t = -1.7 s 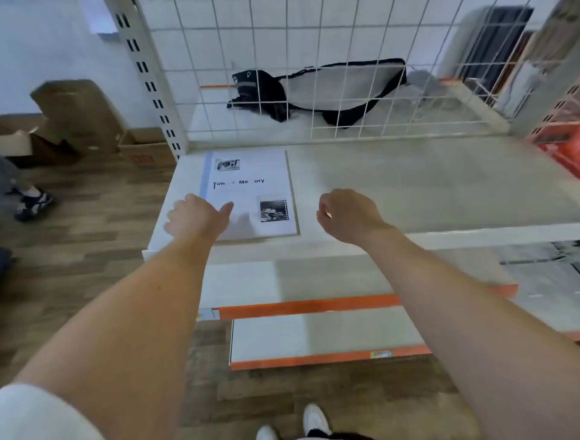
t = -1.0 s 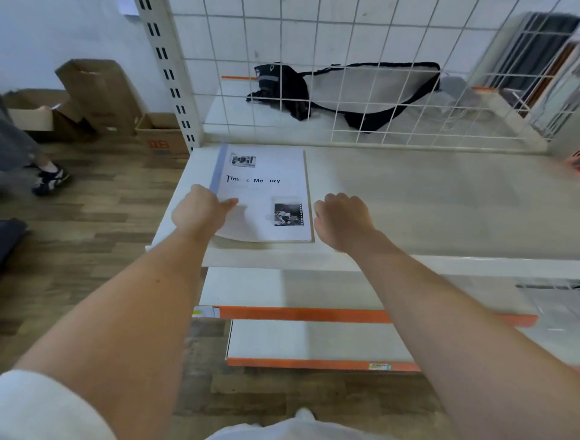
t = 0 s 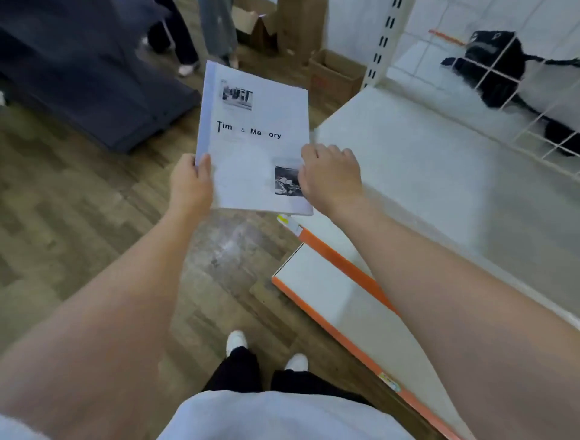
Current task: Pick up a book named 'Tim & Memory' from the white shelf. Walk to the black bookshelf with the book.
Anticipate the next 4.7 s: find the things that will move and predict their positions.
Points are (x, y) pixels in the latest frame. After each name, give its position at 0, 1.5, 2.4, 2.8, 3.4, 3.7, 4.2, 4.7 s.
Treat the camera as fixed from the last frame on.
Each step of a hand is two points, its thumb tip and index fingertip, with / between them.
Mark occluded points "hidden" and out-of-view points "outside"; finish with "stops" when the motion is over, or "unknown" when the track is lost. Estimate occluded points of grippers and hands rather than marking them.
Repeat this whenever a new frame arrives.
white Time & Memory book with blue spine: (256, 141) outside outside outside outside outside outside outside
left hand: (204, 153)/(206, 167) outside outside outside outside outside outside outside
right hand: (314, 175)/(315, 165) (28, 149)/(35, 150) outside outside outside outside outside outside

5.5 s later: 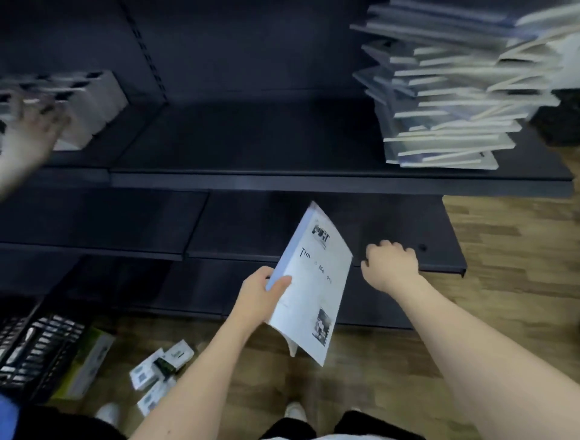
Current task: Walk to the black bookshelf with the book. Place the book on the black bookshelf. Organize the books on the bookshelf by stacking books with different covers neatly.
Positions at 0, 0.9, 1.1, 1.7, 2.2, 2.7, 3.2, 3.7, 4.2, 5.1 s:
white Time & Memory book with blue spine: (313, 279) (289, 136) (282, 111) (266, 103) (293, 116) (313, 119) stops
left hand: (289, 277)/(283, 284) (249, 159)/(247, 163) (250, 134)/(250, 141) (259, 121)/(245, 138) (279, 132)/(269, 146) (294, 139)/(281, 152) (291, 137)/(278, 150) (289, 136)/(280, 136) (290, 130)/(279, 128) (363, 35)/(354, 42)
right hand: (365, 255)/(371, 248) (359, 168)/(356, 184) (357, 152)/(354, 158) (338, 134)/(343, 136) (341, 128)/(348, 132) (353, 137)/(363, 135) (355, 137)/(364, 132) (354, 140)/(360, 137) (340, 132)/(346, 127) (419, 16)/outside

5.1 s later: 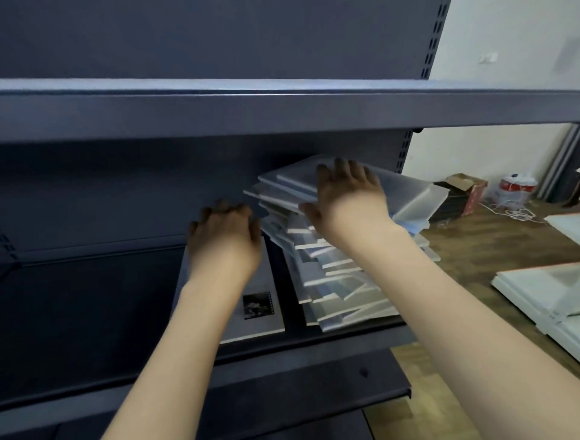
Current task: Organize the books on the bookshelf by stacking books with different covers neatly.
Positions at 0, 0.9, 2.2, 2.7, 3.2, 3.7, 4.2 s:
blue Weather notebook with lighthouse cover: (352, 184) (335, 182) (289, 186) (166, 228) (195, 262) (134, 288) (77, 304)
white Time & Memory book with blue spine: (421, 204) (421, 204) (421, 204) (421, 204) (326, 200) (233, 239) (152, 249)
left hand: (253, 215)/(245, 217) (279, 201)/(275, 233) (265, 196)/(275, 201) (115, 222)/(124, 226) (143, 250)/(153, 246) (78, 278)/(94, 274) (14, 299)/(34, 299)
right hand: (304, 199)/(322, 164) (340, 217)/(330, 206) (295, 257)/(315, 211) (310, 205)/(319, 166) (286, 221)/(290, 208) (191, 265)/(208, 268) (171, 248)/(166, 227)

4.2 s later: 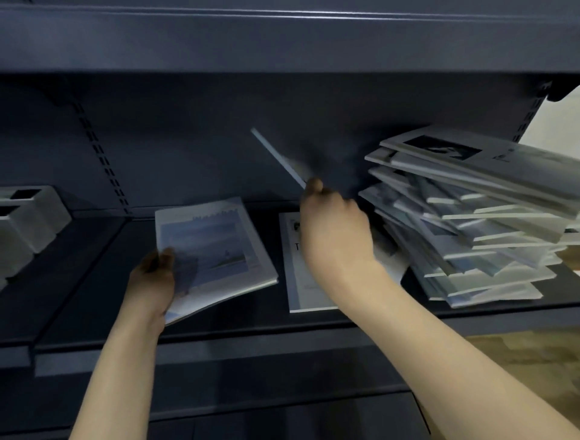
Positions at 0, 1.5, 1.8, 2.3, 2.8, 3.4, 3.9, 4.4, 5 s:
blue Weather notebook with lighthouse cover: (213, 256) (216, 263) (216, 262) (217, 262) (234, 254) (246, 258) (246, 265) stops
white Time & Memory book with blue spine: (331, 204) (334, 249) (335, 250) (335, 250) (336, 256) stops
left hand: (168, 245)/(175, 248) (177, 254)/(181, 254) (176, 256)/(183, 257) (179, 255)/(186, 255) (206, 238)/(203, 252) (215, 249)/(207, 260) (212, 251)/(206, 264) (223, 244)/(214, 240) (378, 214)/(383, 223)
right hand: (328, 207)/(317, 185) (289, 250)/(288, 252) (289, 252)/(288, 252) (286, 250)/(289, 247) (282, 246)/(288, 230) (287, 246)/(291, 230) (286, 245)/(290, 231) (284, 240)/(291, 223) (393, 217)/(392, 213)

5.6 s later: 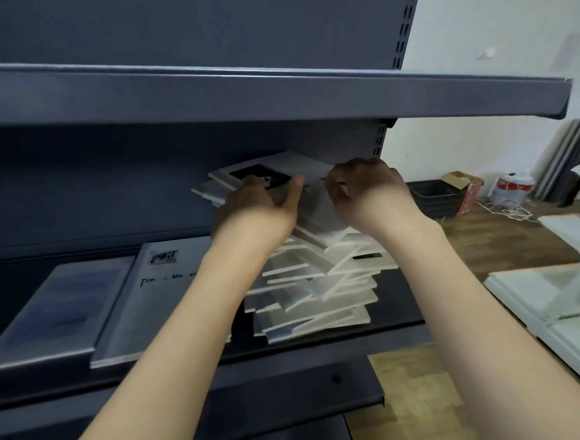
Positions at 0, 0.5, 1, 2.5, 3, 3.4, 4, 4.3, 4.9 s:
white Time & Memory book with beige spine: (295, 186) (303, 191) (253, 203) (44, 273) outside (39, 296) (145, 291) (146, 290) (157, 290)
blue Fine Day notebook: hidden hidden (316, 179) (146, 179) (89, 234) (133, 222) (177, 212) (181, 215) (182, 211)
left hand: (299, 171)/(263, 192) (300, 196)/(256, 198) (207, 217)/(202, 203) outside/(8, 263) outside (28, 302)/(32, 287) (123, 299)/(125, 284) (123, 298)/(124, 285) (134, 297)/(130, 297)
right hand: (330, 174)/(328, 174) (361, 168)/(353, 171) (346, 175)/(335, 140) (173, 204)/(169, 186) (115, 254)/(107, 243) (153, 229)/(155, 222) (196, 219)/(200, 208) (200, 218)/(201, 205) (198, 209)/(202, 203)

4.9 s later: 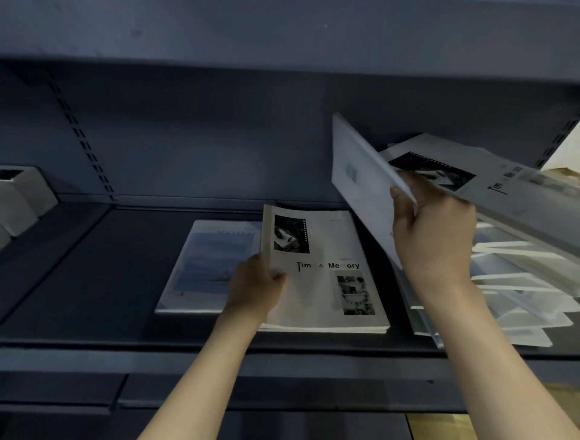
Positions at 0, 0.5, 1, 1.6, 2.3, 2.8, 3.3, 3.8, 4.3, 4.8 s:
white Time & Memory book with beige spine: (319, 268) (319, 270) (323, 269) (308, 263) stops
blue Fine Day notebook: (370, 189) (369, 188) (371, 188) (352, 188) (297, 215) (260, 233) (208, 260) (214, 263) (220, 265) (215, 267)
left hand: (283, 267)/(274, 265) (327, 330)/(297, 258) (317, 340)/(296, 258) (312, 334)/(291, 256) (289, 181)/(312, 221) (241, 211)/(245, 217) (185, 230)/(179, 225) (191, 241)/(180, 260) (192, 245)/(185, 261) (243, 236)/(230, 218)
right hand: (396, 190)/(396, 183) (398, 189)/(398, 182) (399, 191)/(397, 180) (375, 202)/(379, 188) (324, 240)/(315, 222) (288, 267)/(296, 266) (306, 272)/(308, 265) (302, 275)/(301, 270) (301, 274)/(301, 264) (321, 267)/(321, 257)

